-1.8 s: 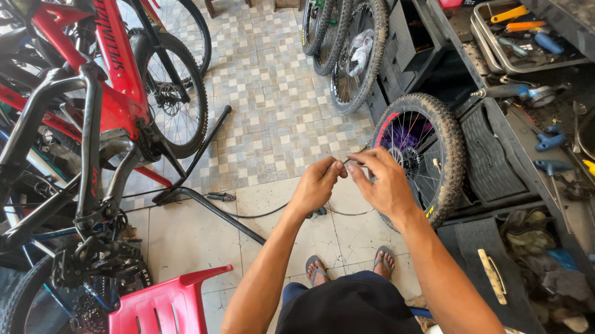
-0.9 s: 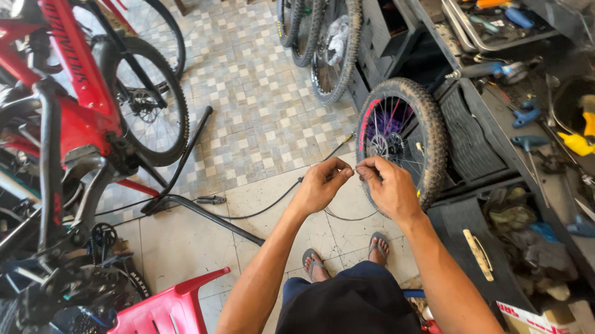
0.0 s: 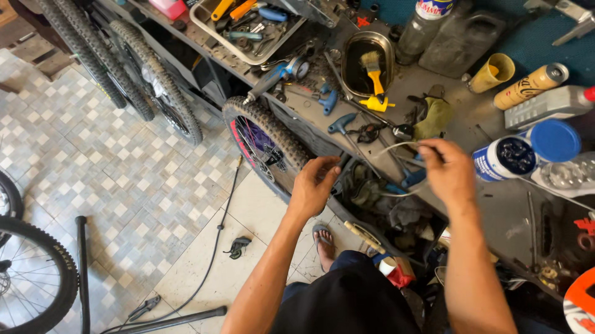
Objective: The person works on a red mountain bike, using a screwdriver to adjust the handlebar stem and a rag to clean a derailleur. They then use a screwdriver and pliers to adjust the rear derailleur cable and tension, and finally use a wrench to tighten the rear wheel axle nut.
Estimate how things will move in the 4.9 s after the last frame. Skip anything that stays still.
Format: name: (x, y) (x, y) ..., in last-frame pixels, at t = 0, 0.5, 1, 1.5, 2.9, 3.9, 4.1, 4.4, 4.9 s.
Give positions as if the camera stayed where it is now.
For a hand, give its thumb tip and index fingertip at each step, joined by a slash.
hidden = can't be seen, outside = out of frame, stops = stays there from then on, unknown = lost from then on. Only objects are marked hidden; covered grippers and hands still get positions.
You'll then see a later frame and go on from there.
blue T-handle hex wrench: (344, 128) (344, 128) (344, 127) (343, 129) (208, 247) (210, 269) (215, 267) (239, 231) (302, 184)
black thru axle: (372, 114) (372, 114) (372, 114) (372, 114) (372, 114) (372, 114) (372, 114) (372, 114) (393, 113)
thin coiled steel cable: (392, 169) (417, 162) (432, 166) stops
left hand: (337, 169)/(336, 160) (338, 159)/(340, 160) (326, 154)/(333, 172) (318, 166)/(316, 163) (192, 249)/(187, 231) (226, 261)/(225, 255) (226, 259)/(231, 252) (241, 229)/(245, 217) (306, 176)/(307, 169)
right hand: (419, 150)/(420, 143) (434, 138)/(432, 132) (357, 155)/(360, 148) (358, 157)/(361, 147) (245, 239)/(239, 231) (227, 274)/(227, 265) (233, 275)/(234, 263) (319, 190)/(320, 178) (410, 124)/(412, 117)

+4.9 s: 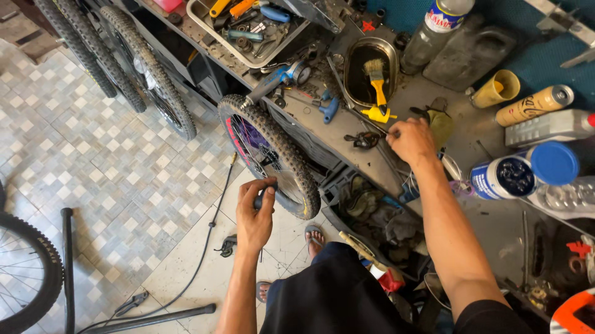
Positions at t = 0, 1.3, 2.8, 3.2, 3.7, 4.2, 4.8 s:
knobby rear wheel with red and yellow lettering: (268, 156) (268, 156) (268, 156) (237, 154) (221, 190) (203, 230) (177, 307)
blue T-handle hex wrench: (261, 199) (165, 298) outside outside outside outside outside
black thru axle: (375, 124) (185, 253) (70, 307) (57, 311) outside outside outside
left hand: (270, 188)/(273, 180) (140, 289)/(170, 286) outside outside outside outside outside
right hand: (390, 137)/(394, 130) (219, 227)/(218, 218) (211, 164)/(219, 153) (203, 180)/(211, 172) (183, 195)/(195, 189) (171, 248)/(187, 246) outside/(139, 333)

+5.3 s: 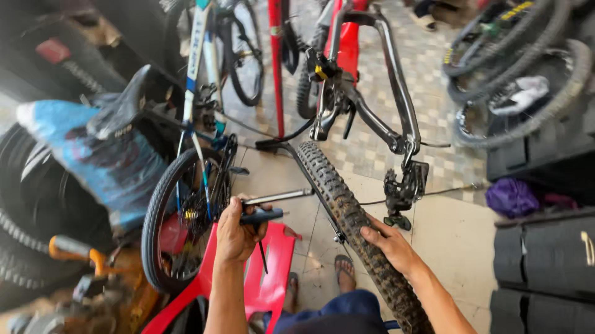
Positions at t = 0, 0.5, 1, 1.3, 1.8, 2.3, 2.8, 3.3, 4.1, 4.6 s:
knobby rear wheel with red and yellow lettering: (358, 237) (357, 246) (403, 261) (425, 235) (455, 223) (452, 213) (467, 215) (452, 214) (467, 186) (459, 181)
blue T-handle hex wrench: (260, 217) (293, 233) (387, 226) (421, 184) (471, 122) (463, 95) (507, 122) (465, 104) outside outside
black thru axle: (276, 197) (327, 220) (431, 232) (501, 184) (580, 87) (581, 21) outside (584, 62) outside outside
left hand: (231, 197)/(247, 211) (284, 192)/(299, 211) (387, 167)/(385, 196) (426, 103)/(423, 146) (478, 26)/(474, 82) outside/(476, 49) (523, 3)/(515, 74) outside/(501, 54) outside outside
right hand: (367, 231)/(362, 218) (395, 237)/(368, 235) (493, 252)/(443, 244) (574, 199)/(528, 199) (576, 186)/(514, 168) outside/(516, 191) outside/(532, 232) outside/(482, 228) outside/(590, 94) outside/(575, 26)

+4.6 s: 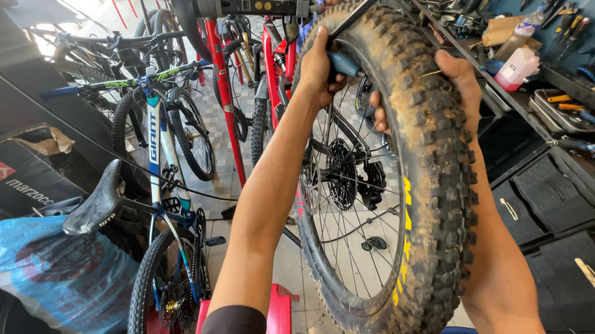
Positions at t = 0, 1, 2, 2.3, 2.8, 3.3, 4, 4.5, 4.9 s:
knobby rear wheel with red and yellow lettering: (377, 174) (382, 146) (383, 138) (384, 136) (381, 127) (389, 127) stops
blue T-handle hex wrench: (343, 64) (278, 45) (259, 161) (266, 153) (291, 150) (304, 144) (275, 125) (281, 123) (283, 125)
black thru axle: (351, 19) (302, 0) (269, 139) (274, 131) (296, 123) hidden hidden hidden hidden
left hand: (320, 26)/(335, 48) outside/(287, 21) (231, 137)/(243, 148) (241, 126)/(250, 136) (283, 116)/(279, 122) (296, 119)/(292, 123) (271, 119)/(269, 119) (275, 116)/(278, 123) (275, 118)/(277, 123)
right hand: (447, 56)/(383, 80) (455, 6)/(387, 29) (468, 0)/(399, 25) (475, 5)/(401, 24) (478, 5)/(406, 18) (486, 9)/(408, 17) (485, 14)/(410, 22) (489, 12)/(411, 20) (486, 16)/(415, 25)

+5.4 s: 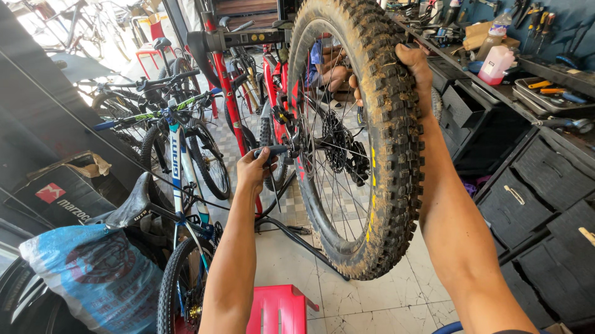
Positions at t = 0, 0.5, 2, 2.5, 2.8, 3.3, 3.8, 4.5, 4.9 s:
knobby rear wheel with red and yellow lettering: (353, 141) (354, 146) (329, 142) stops
blue T-handle hex wrench: (271, 151) (275, 154) (301, 318) (493, 235) outside outside outside outside outside
left hand: (266, 149)/(268, 150) (268, 147)/(269, 149) (317, 283)/(311, 287) (452, 230)/(458, 239) (573, 211)/(583, 222) outside outside outside outside
right hand: (405, 45)/(358, 59) (404, 47)/(355, 63) (419, 144)/(392, 132) (468, 245)/(468, 222) outside outside outside outside outside

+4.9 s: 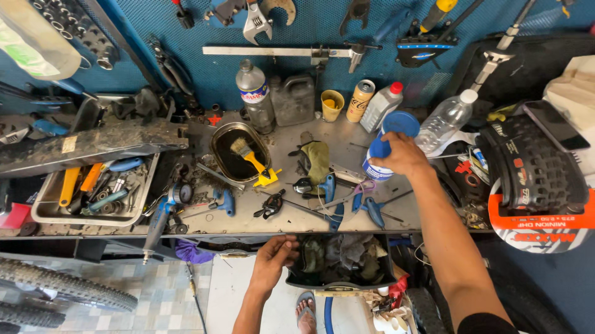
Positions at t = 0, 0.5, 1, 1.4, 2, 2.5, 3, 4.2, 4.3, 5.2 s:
small metal L-shaped hex key: hidden hidden (420, 158) (384, 174) outside outside hidden hidden hidden hidden
left hand: (288, 244)/(294, 239) (286, 246)/(292, 242) (285, 250)/(289, 245) (283, 267)/(291, 258) outside outside unknown
right hand: (372, 163)/(385, 138) (376, 158)/(390, 142) (427, 166)/(434, 154) (382, 186)/(387, 179) outside unknown

